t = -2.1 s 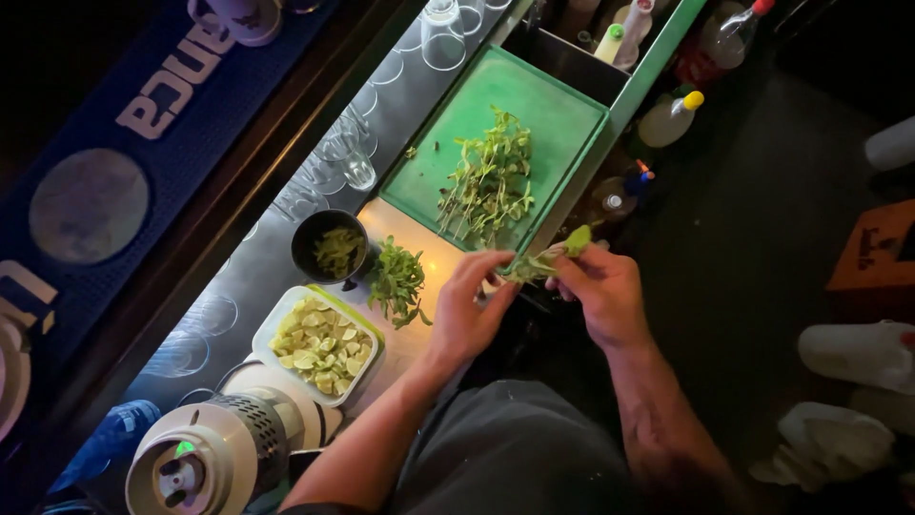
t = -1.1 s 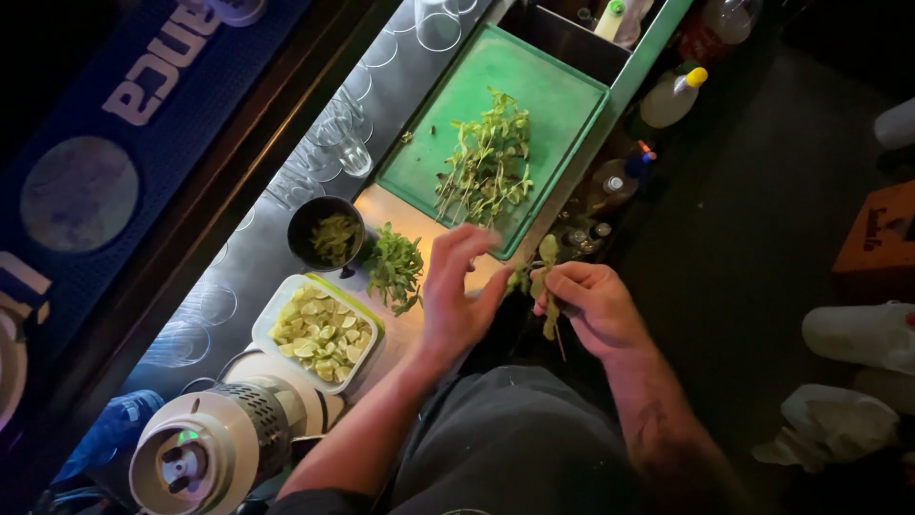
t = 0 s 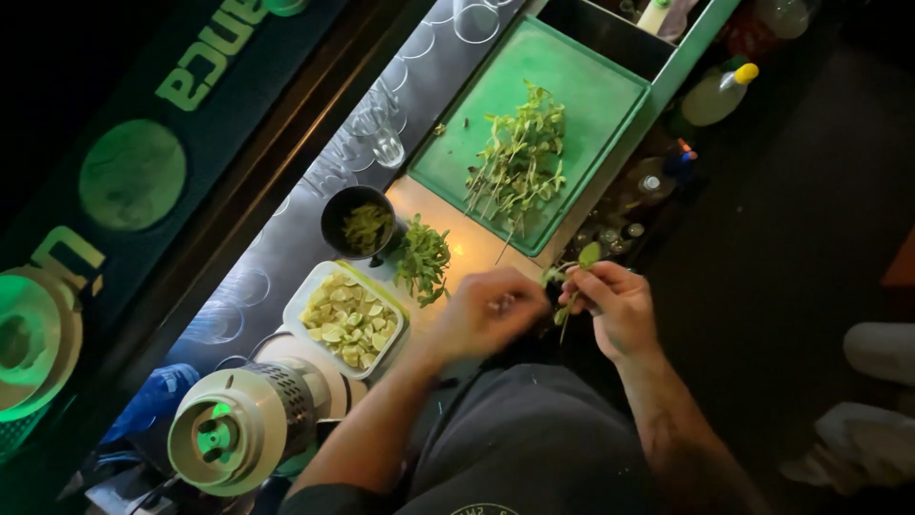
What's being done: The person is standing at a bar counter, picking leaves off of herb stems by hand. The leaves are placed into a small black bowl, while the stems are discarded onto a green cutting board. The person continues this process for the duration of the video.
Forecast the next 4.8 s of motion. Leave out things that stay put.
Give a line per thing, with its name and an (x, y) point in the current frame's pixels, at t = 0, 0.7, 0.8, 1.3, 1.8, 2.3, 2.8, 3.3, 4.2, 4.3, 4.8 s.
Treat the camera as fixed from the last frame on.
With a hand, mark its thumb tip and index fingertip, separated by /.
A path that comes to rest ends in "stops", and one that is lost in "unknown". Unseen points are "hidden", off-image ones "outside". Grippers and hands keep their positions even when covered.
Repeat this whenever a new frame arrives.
leafy mint sprig: (572, 282) (572, 298) (565, 294) (572, 293) (562, 299) (570, 307) (548, 317) (549, 298) (559, 308) (561, 309) (554, 313)
left hand: (539, 308)/(547, 304) (556, 317)/(552, 267) (545, 295)/(547, 270) (528, 272)/(534, 256) (558, 287)/(553, 278) (547, 301)/(546, 307) (542, 317)/(529, 307) (394, 224)/(378, 201) (405, 218)/(402, 223) (377, 227)/(364, 214) (545, 298)/(538, 288)
right hand: (575, 273)/(574, 275) (568, 286)/(570, 277) (564, 291)/(562, 282) (577, 287)/(572, 292) (561, 293)/(561, 300) (573, 292)/(575, 289) (555, 304)/(555, 306) (565, 294)/(568, 290) (571, 301)/(574, 297) (577, 296)/(578, 294) (559, 301)/(563, 298)

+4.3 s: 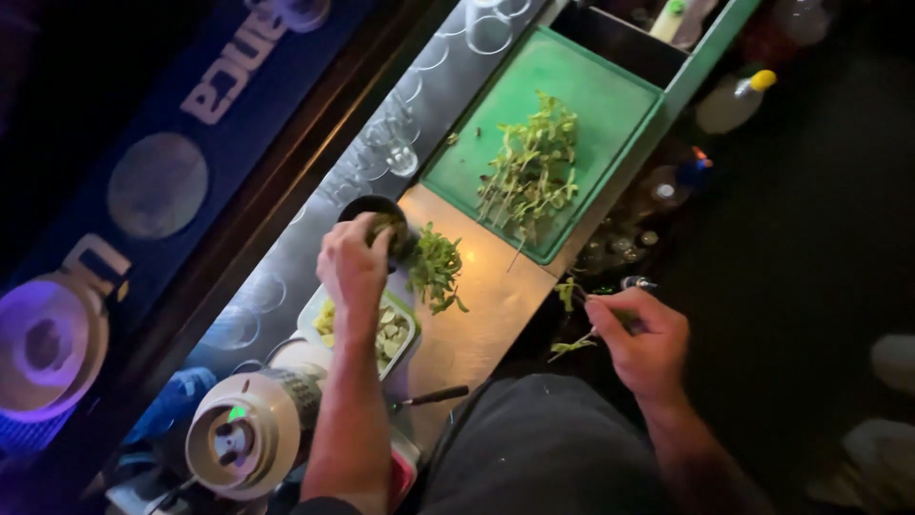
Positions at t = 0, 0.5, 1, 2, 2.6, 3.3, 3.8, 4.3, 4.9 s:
leafy mint sprig: hidden hidden hidden (491, 126) (609, 229) (611, 254) (612, 270) (567, 264) (540, 297)
left hand: (389, 234)/(376, 221) (555, 304)/(548, 294) (381, 244)/(360, 214) (485, 162)/(486, 162) (563, 283)/(556, 276) unknown
right hand: (588, 302)/(589, 300) (569, 307)/(573, 305) (580, 320)/(580, 304) (613, 361)/(610, 340) (605, 286)/(600, 277) unknown

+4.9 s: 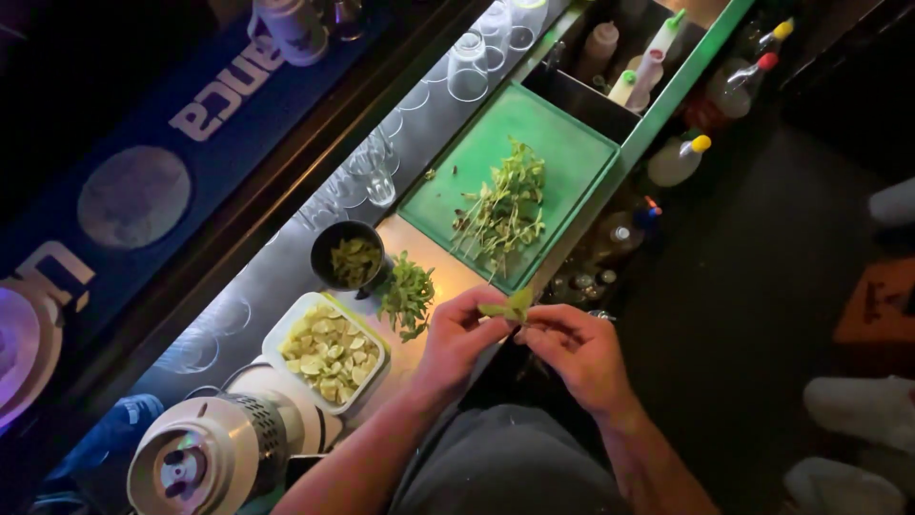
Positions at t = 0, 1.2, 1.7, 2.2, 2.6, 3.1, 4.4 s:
left hand: (516, 317)/(509, 304) (494, 303)/(483, 262) (514, 329)/(491, 306) (500, 318)/(482, 300) (484, 324)/(488, 306) (496, 332)/(495, 328) (521, 324)/(520, 313)
right hand: (522, 331)/(521, 319) (522, 313)/(524, 306) (529, 321)/(532, 315) (528, 324)/(531, 312) (532, 320)/(522, 328) (527, 332)/(532, 344) (518, 322)/(520, 322)

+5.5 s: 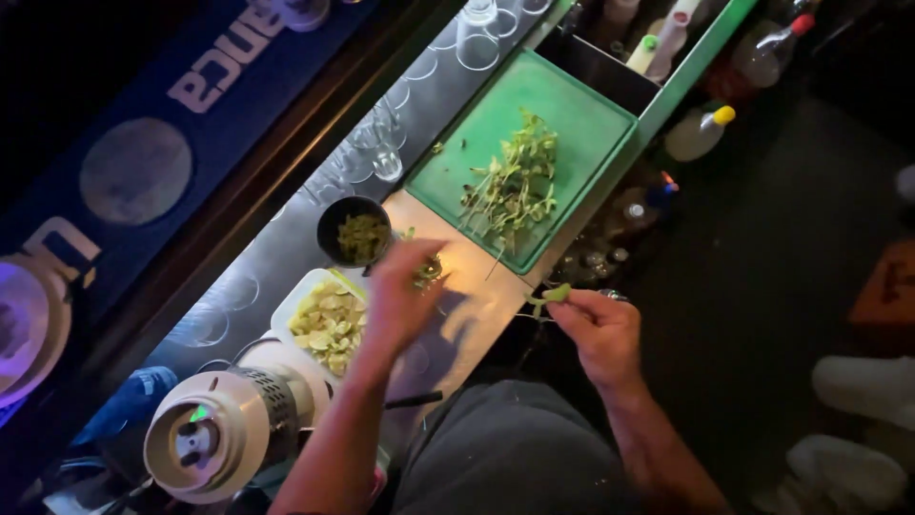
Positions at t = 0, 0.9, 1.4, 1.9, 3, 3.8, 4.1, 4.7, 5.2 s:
leafy mint sprig: hidden hidden hidden hidden (495, 176) (457, 163) (467, 164) (589, 220) (587, 261)
left hand: (455, 274)/(447, 242) (436, 258)/(437, 253) (355, 216)/(348, 208) (469, 207)/(472, 203) (472, 216)/(468, 209) (439, 231)/(445, 228) (449, 239)/(454, 237) (517, 287)/(515, 270) (508, 272)/(511, 272)
right hand: (542, 305)/(547, 293) (560, 301)/(558, 297) (553, 310)/(550, 305) (522, 374)/(540, 334) (522, 264)/(523, 220) (542, 164)/(550, 130) (540, 165)/(544, 129) (535, 247)/(535, 241) (535, 267)/(528, 257)

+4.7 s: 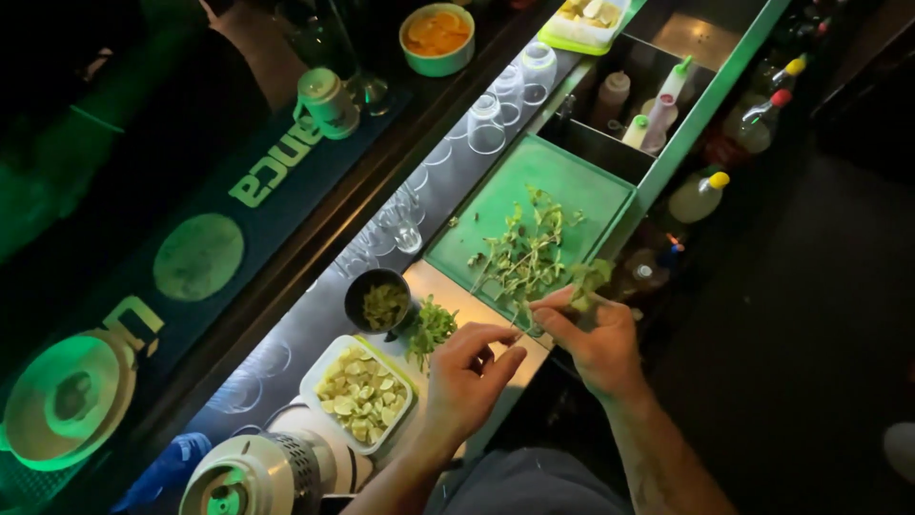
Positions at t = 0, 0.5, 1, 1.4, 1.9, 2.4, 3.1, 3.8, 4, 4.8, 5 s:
leafy mint sprig: (583, 286) (584, 324) (529, 315) (566, 311) (580, 311) (622, 303) (594, 325) (552, 288) (540, 308) (513, 320) (514, 320)
left hand: (522, 349)/(519, 334) (514, 336)/(516, 335) (520, 348)/(509, 332) (511, 354)/(513, 352) (516, 356)/(517, 355) (540, 431)/(546, 421) (543, 361)/(535, 336) (399, 291)/(402, 291) (382, 295)/(378, 288) (516, 340)/(507, 329) (517, 343)/(513, 337)
right hand: (536, 312)/(537, 307) (536, 330)/(530, 321) (525, 346)/(528, 339) (525, 356)/(525, 350) (539, 352)/(533, 349) (582, 314)/(573, 305) (542, 336)/(532, 322) (550, 330)/(544, 352) (538, 337)/(532, 359) (524, 359)/(523, 358) (528, 363)/(525, 354)

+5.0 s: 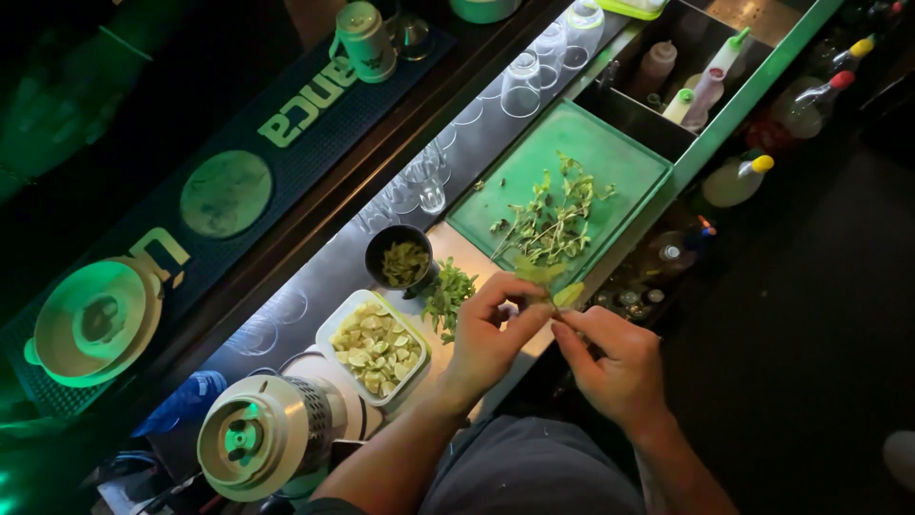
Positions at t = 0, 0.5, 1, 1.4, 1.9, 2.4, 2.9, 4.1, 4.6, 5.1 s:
leafy mint sprig: (548, 283) (537, 294) (521, 296) (529, 295) (562, 270) (539, 284) (550, 295) (572, 351) (626, 337) (588, 378)
left hand: (549, 307)/(545, 300) (534, 309)/(549, 296) (544, 314)/(552, 316) (542, 308)/(540, 303) (428, 263)/(412, 246) (549, 308)/(538, 294) (555, 314)/(550, 308) (563, 346)/(564, 334) (453, 276)/(451, 277) (374, 240)/(370, 226)
right hand: (557, 327)/(555, 319) (551, 333)/(542, 332) (551, 334)/(546, 332) (552, 321)/(548, 324) (585, 305)/(583, 303) (559, 316)/(561, 309) (559, 327)/(559, 320) (576, 340)/(564, 347) (622, 322)/(625, 319) (610, 375)/(608, 371)

